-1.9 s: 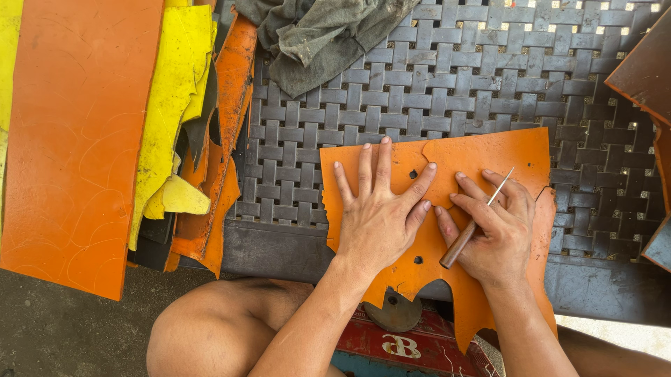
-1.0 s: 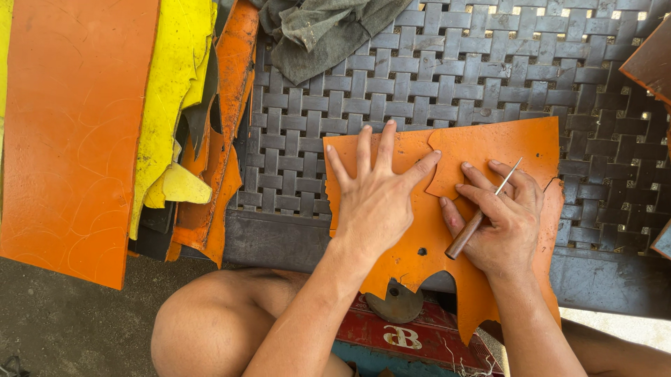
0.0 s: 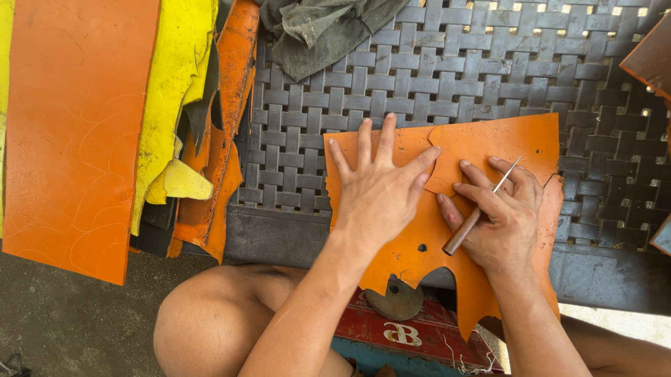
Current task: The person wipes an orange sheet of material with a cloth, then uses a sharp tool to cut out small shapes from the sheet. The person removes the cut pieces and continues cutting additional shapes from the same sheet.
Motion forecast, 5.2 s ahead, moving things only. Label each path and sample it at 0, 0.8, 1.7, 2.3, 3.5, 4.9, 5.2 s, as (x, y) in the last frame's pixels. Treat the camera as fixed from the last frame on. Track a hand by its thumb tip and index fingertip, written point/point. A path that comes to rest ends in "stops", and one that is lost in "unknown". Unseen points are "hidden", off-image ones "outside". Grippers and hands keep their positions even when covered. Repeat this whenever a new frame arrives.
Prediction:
wooden-handled awl: (476, 214) (553, 190) (523, 151) (552, 253) (471, 265) (602, 176) (446, 133)
left hand: (421, 177)/(435, 152) (425, 193)/(440, 155) (429, 188)/(442, 151) (431, 178)/(437, 154) (435, 179)/(435, 183) (455, 181)/(459, 174) (485, 191)/(483, 185)
right hand: (442, 202)/(459, 188) (531, 155)/(506, 148) (494, 131)/(474, 137) (522, 223)/(495, 220) (468, 234)/(462, 228) (617, 174)/(561, 166) (402, 152)/(416, 156)

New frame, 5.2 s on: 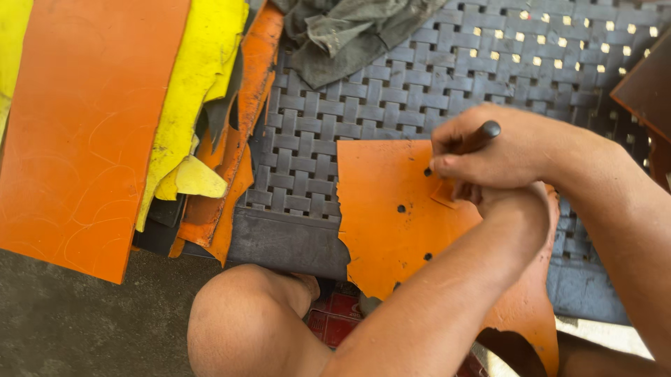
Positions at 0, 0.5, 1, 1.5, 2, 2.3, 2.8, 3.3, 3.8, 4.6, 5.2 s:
wooden-handled awl: (470, 145) (461, 146) (433, 160) (457, 104) (482, 87) (606, 105) (527, 223) (482, 181) (523, 197) (494, 223) (491, 220)
jagged orange sheet with holes: (451, 228) (451, 228) (451, 228) (451, 228) (451, 228) (451, 228) (451, 228) (451, 228) (440, 217) (428, 225) (428, 225)
small curved orange template: (446, 188) (446, 188) (446, 188) (446, 188) (446, 188) (450, 174) (384, 211) (394, 221) (412, 235) (470, 184) (471, 179)
left hand: (492, 203)/(490, 198) (495, 204)/(492, 199) (490, 198)/(487, 190) (481, 201)/(472, 179) (471, 187)/(466, 164) (473, 223)/(459, 211) (374, 231)/(363, 193) (364, 216)/(377, 199) (385, 218)/(418, 212) (465, 204)/(466, 166) (455, 203)/(460, 176)
right hand: (428, 160)/(439, 165) (424, 169)/(450, 185) (418, 158)/(426, 158) (423, 118)/(447, 134) (454, 97)/(469, 112) (611, 86)/(591, 93) (516, 200)/(521, 193) (489, 166)/(480, 118) (513, 180)/(530, 159) (455, 224)/(475, 190) (456, 218)/(475, 186)

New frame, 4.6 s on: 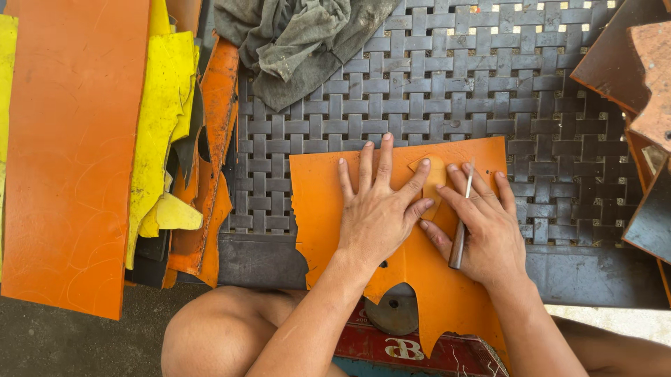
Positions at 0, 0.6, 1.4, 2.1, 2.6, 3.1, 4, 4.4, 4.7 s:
wooden-handled awl: (462, 220) (460, 217) (455, 212) (457, 216) (457, 215) (457, 215) (532, 178) (511, 116) (510, 123)
left hand: (433, 203)/(431, 164) (424, 202)/(426, 175) (422, 199)/(424, 170) (407, 198)/(424, 170) (407, 199)/(424, 170) unknown
right hand: (426, 224)/(441, 188) (426, 218)/(441, 184) (425, 214)/(438, 180) (429, 213)/(438, 184) (425, 215)/(436, 185) (427, 214)/(437, 184) (508, 146)/(478, 143) (478, 101)/(465, 126) (475, 110)/(463, 134)

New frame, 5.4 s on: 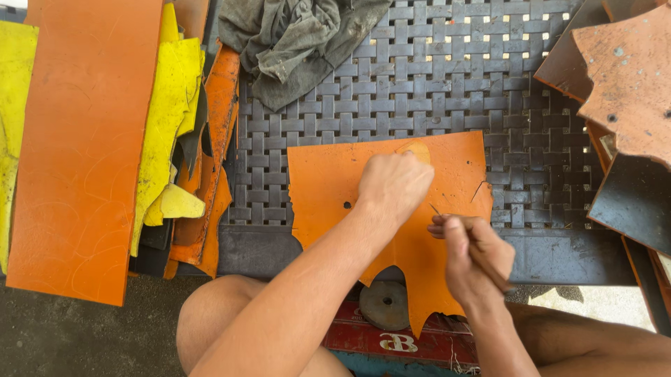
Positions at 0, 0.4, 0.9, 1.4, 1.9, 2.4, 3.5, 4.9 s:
wooden-handled awl: (475, 253) (419, 256) (440, 252) (479, 117) (408, 132) (405, 137) (433, 90) (472, 226)
small curved orange template: (418, 157) (418, 157) (418, 157) (418, 157) (418, 157) (418, 157) (418, 157) (371, 199)
left hand: (409, 179)/(406, 184) (426, 173)/(424, 177) (428, 178)/(428, 181) (453, 182)/(439, 186) (427, 172)/(433, 182) (428, 173)/(431, 178) (428, 176)/(424, 162) (374, 224)/(371, 192)
right hand: (453, 217)/(444, 219) (405, 233)/(410, 218) (424, 225)/(422, 222) (422, 113)/(420, 126) (378, 150)/(403, 164) (374, 155)/(399, 168) (402, 103)/(415, 117) (445, 222)/(450, 200)

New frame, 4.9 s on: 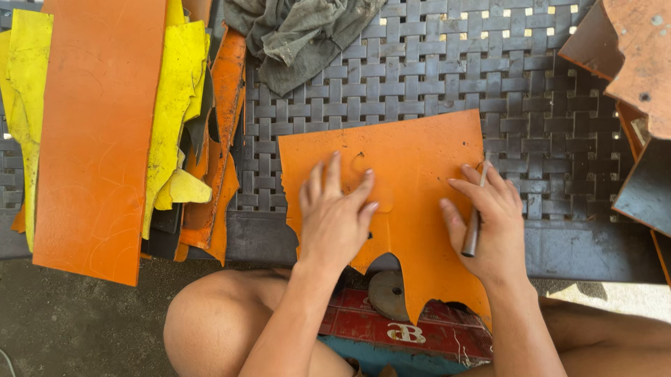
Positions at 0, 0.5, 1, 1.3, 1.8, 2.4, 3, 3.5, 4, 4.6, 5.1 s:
wooden-handled awl: (476, 209) (460, 188) (460, 186) (459, 184) (460, 184) (460, 185) (460, 183) (460, 184) (460, 185) (492, 120) (493, 122)
small curved orange template: (372, 183) (432, 147) stops
left hand: (375, 208)/(372, 176) (424, 169)/(428, 137) stops
right hand: (448, 206)/(454, 184) (432, 185)/(439, 165) (435, 183)/(440, 166) (436, 183)/(439, 165) (437, 184)/(438, 166) (436, 184)/(439, 166) (436, 183)/(439, 166) (436, 183)/(439, 166) (436, 188)/(440, 166) (473, 104)/(459, 116) (472, 105)/(459, 118)

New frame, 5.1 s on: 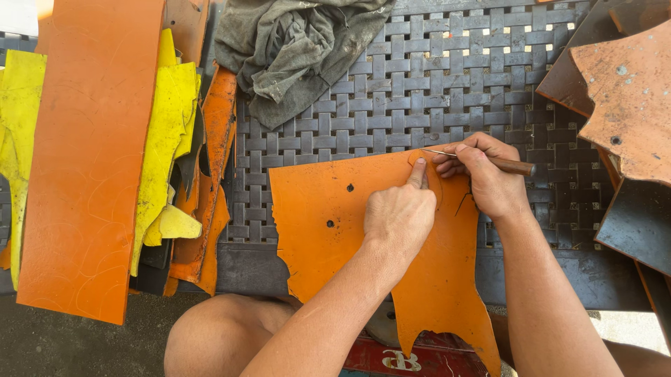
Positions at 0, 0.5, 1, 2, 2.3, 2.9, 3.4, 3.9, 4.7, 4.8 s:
wooden-handled awl: (484, 161) (480, 206) (483, 270) (566, 253) (439, 149) (414, 146) (405, 145) (393, 112) (410, 94) (424, 94)
left hand: (415, 206)/(411, 207) (415, 205)/(411, 208) (413, 194)/(411, 200) (435, 195)/(436, 197) (449, 194)/(449, 193) (442, 202)/(443, 202) (440, 204)/(445, 203) (457, 212)/(440, 195) (444, 199)/(431, 186) (448, 198)/(429, 188)
right hand: (463, 144)/(452, 156) (461, 186)/(453, 193) (464, 244)/(449, 242) (541, 209)/(529, 220) (393, 154)/(400, 169) (383, 165)/(400, 181) (388, 163)/(396, 163) (363, 127)/(388, 140) (386, 106)/(403, 125) (406, 107)/(424, 122)

